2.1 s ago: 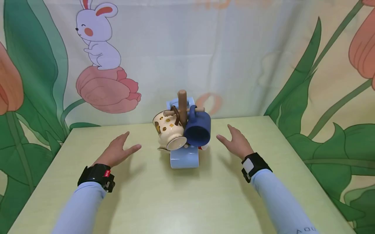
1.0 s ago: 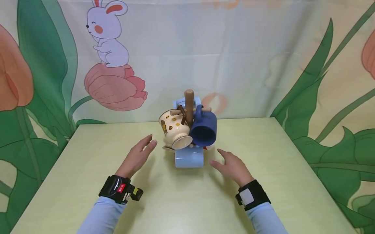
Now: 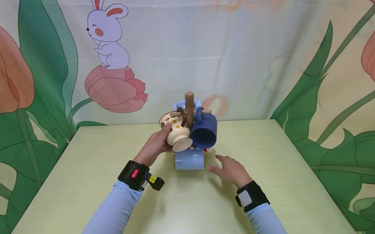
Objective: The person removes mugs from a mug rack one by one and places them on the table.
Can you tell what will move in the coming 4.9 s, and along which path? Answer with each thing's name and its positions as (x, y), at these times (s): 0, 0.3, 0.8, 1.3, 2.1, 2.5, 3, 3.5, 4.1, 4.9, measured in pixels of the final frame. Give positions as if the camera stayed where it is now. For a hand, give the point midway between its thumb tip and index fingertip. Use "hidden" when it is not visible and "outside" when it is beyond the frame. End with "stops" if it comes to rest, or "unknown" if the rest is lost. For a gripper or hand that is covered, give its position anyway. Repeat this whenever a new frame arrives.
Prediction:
cream spotted mug with brown handle: (176, 131) (176, 131) (171, 131) (156, 134) (158, 155) (174, 164) (187, 172) (189, 172) (205, 175) (236, 157)
left hand: (171, 128) (172, 127) (167, 125) (154, 128) (161, 149) (172, 158) (183, 165) (185, 166) (171, 158) (150, 162)

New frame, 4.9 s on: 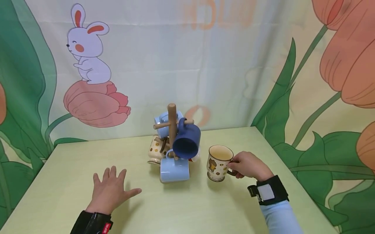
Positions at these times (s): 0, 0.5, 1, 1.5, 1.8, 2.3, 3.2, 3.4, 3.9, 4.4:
cream spotted mug with brown handle: (219, 163) (234, 145) (244, 140) stops
left hand: (135, 174) (135, 175) (136, 176) (136, 177) (137, 179) (138, 178) (139, 159) (142, 152) (152, 130) (157, 130)
right hand: (220, 162) (230, 147) (239, 142) (238, 141) (237, 142) (237, 142) (218, 131) (208, 128) (188, 121) (183, 123)

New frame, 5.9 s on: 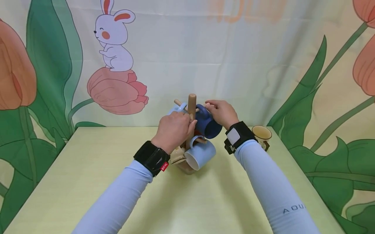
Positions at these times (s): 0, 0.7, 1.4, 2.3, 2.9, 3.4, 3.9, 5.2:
light blue mug: (178, 111) (175, 120) (175, 121) (174, 122) stops
left hand: (186, 124) (167, 104) (176, 104) (173, 104) (171, 104) (170, 106) (170, 107) (168, 109)
right hand: (200, 105) (194, 112) (187, 124) (191, 120) (191, 117) (192, 115) (194, 113) (195, 111)

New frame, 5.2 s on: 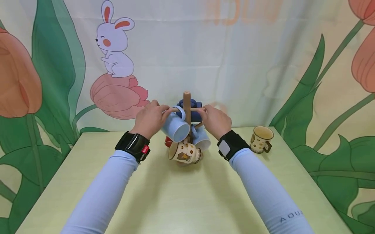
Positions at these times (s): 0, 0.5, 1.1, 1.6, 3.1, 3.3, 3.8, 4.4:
light blue mug: (175, 127) (174, 126) (174, 126) (174, 126) (171, 125) (169, 123) (161, 122) (148, 126)
left hand: (169, 112) (160, 115) (157, 127) (162, 128) (166, 121) (164, 120) (157, 119) (146, 124)
right hand: (195, 113) (203, 125) (206, 147) (205, 154) (208, 157) (208, 157) (209, 157) (211, 159)

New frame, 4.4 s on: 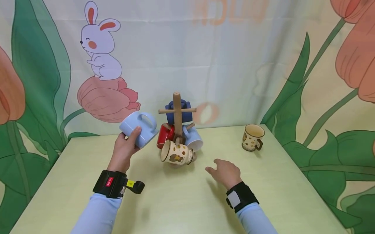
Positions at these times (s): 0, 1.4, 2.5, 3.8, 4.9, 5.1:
light blue mug: (138, 129) (168, 149) (183, 153) (219, 143) (229, 141) (229, 139)
left hand: (136, 126) (164, 147) (177, 150) (144, 160) stops
right hand: (204, 159) (189, 159) (190, 159) (218, 147) (225, 145) (226, 144)

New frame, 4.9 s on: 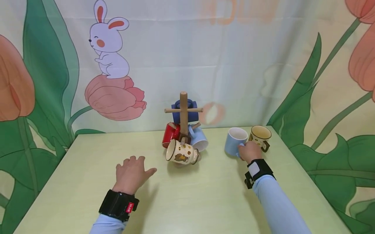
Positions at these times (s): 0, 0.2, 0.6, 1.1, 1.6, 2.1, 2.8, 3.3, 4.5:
light blue mug: (236, 142) (236, 140) (237, 141) (238, 141) (237, 141) (241, 136) stops
left hand: (149, 160) (149, 161) (150, 162) (150, 162) (149, 162) (149, 159) (150, 145) (157, 126) (168, 115)
right hand: (231, 146) (232, 145) (233, 145) (233, 145) (233, 147) (236, 142) (215, 131) (200, 119) (192, 112)

